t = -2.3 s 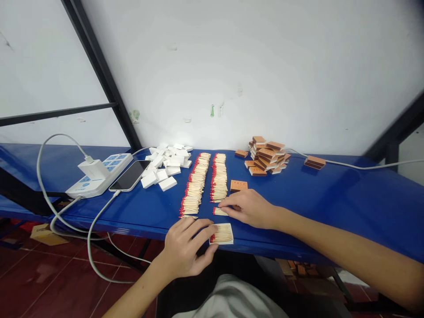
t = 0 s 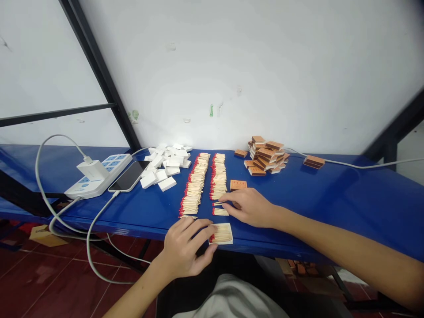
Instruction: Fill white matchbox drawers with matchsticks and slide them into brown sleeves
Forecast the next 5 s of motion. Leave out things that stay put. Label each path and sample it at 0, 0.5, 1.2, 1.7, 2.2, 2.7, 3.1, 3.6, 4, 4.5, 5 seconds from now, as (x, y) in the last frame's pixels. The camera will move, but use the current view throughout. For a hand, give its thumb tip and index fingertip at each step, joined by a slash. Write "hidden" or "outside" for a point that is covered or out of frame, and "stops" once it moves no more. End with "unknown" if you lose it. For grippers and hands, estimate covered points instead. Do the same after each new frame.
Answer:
right hand: (225, 205)/(220, 206) (225, 206)/(222, 209) (225, 205)/(218, 204) (225, 204)/(218, 204) (225, 205)/(218, 204) (225, 205)/(219, 207) (226, 205)/(222, 209) (225, 207)/(221, 211) (226, 205)/(221, 208) (225, 206)/(220, 207) (222, 216)/(220, 207)

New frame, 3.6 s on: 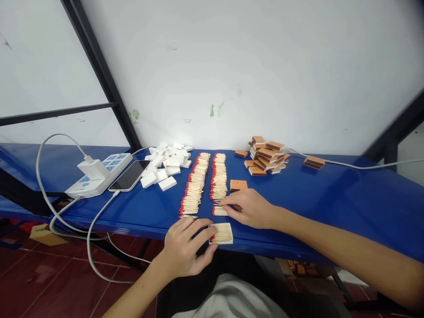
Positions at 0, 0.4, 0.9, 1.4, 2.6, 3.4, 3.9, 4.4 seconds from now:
right hand: (225, 207)/(221, 211) (226, 205)/(221, 208) (226, 206)/(220, 207) (222, 216)/(220, 207) stops

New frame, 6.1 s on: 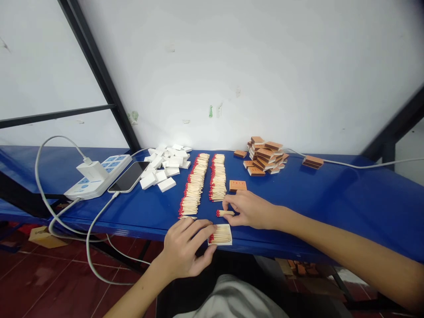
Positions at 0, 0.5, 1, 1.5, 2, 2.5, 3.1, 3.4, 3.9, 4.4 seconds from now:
left hand: (212, 241)/(216, 230) (211, 241)/(216, 230) (211, 242)/(216, 230) (211, 241)/(216, 230) (210, 242)/(216, 230) (211, 242)/(216, 230) (211, 241)/(215, 229) (210, 242)/(215, 227) (210, 241)/(215, 225) (210, 239)/(212, 220)
right hand: (224, 216)/(228, 215) (225, 216)/(227, 215) (226, 217)/(229, 216) (229, 217)/(229, 216) (228, 219)/(217, 205) (227, 218)/(220, 211) (225, 215)/(228, 216) (224, 214)/(226, 213) (224, 214)/(226, 215) (224, 222)/(224, 223)

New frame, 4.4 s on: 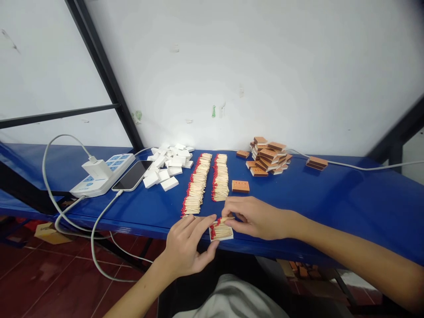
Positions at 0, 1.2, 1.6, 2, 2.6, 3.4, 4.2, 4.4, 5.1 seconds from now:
single matchstick: hidden (224, 217) (223, 210) (222, 206) hidden hidden hidden hidden hidden
left hand: (213, 238)/(215, 219) (213, 237)/(222, 226) (214, 236)/(219, 220) (214, 234)/(215, 217) (216, 235)/(216, 215) (217, 238)/(216, 228) (216, 237)/(218, 227) (215, 237)/(217, 231) (217, 238)/(218, 228)
right hand: (226, 221)/(226, 223) (236, 220)/(236, 221) (230, 209)/(231, 211) (229, 205)/(231, 208) (227, 225)/(220, 221) (225, 225)/(226, 228) (225, 220)/(220, 219) (225, 223)/(226, 225) (225, 223)/(226, 226)

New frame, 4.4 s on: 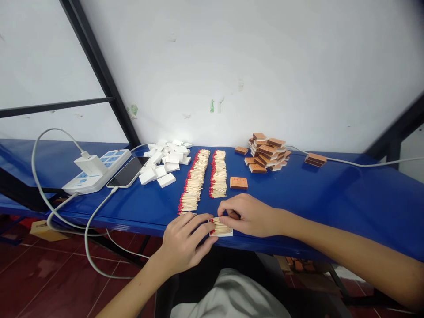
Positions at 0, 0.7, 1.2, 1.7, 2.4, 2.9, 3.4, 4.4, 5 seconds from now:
pinch of a few matchsticks: hidden hidden hidden hidden hidden (219, 193) (220, 202) (226, 206) (226, 219)
left hand: (212, 234)/(214, 228) (214, 235)/(215, 225) (214, 235)/(214, 222) (214, 234)/(215, 226) (214, 235)/(215, 226) (214, 235)/(215, 226) (213, 234)/(215, 225) (214, 235)/(215, 222) (213, 234)/(214, 219)
right hand: (223, 220)/(224, 222) (223, 220)/(224, 223) (222, 220)/(225, 222) (226, 197)/(222, 192) (222, 194)/(217, 188) (223, 194)/(221, 194) (224, 203)/(223, 205) (227, 214)/(228, 211) (228, 225)/(227, 221)

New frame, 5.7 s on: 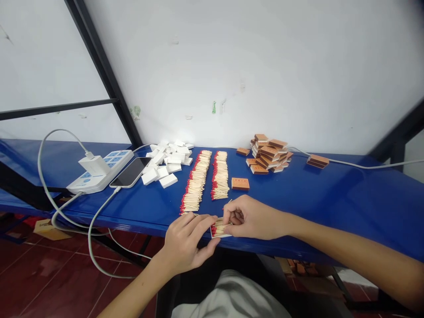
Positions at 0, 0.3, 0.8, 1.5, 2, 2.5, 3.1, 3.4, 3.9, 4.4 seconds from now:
right hand: (223, 234)/(230, 233) (224, 231)/(228, 232) (225, 226)/(228, 228) (230, 208)/(233, 210) (224, 215)/(230, 219) (228, 227)/(226, 233) (225, 223)/(225, 224) (225, 227)/(225, 227) (225, 224)/(224, 225) (224, 214)/(225, 215)

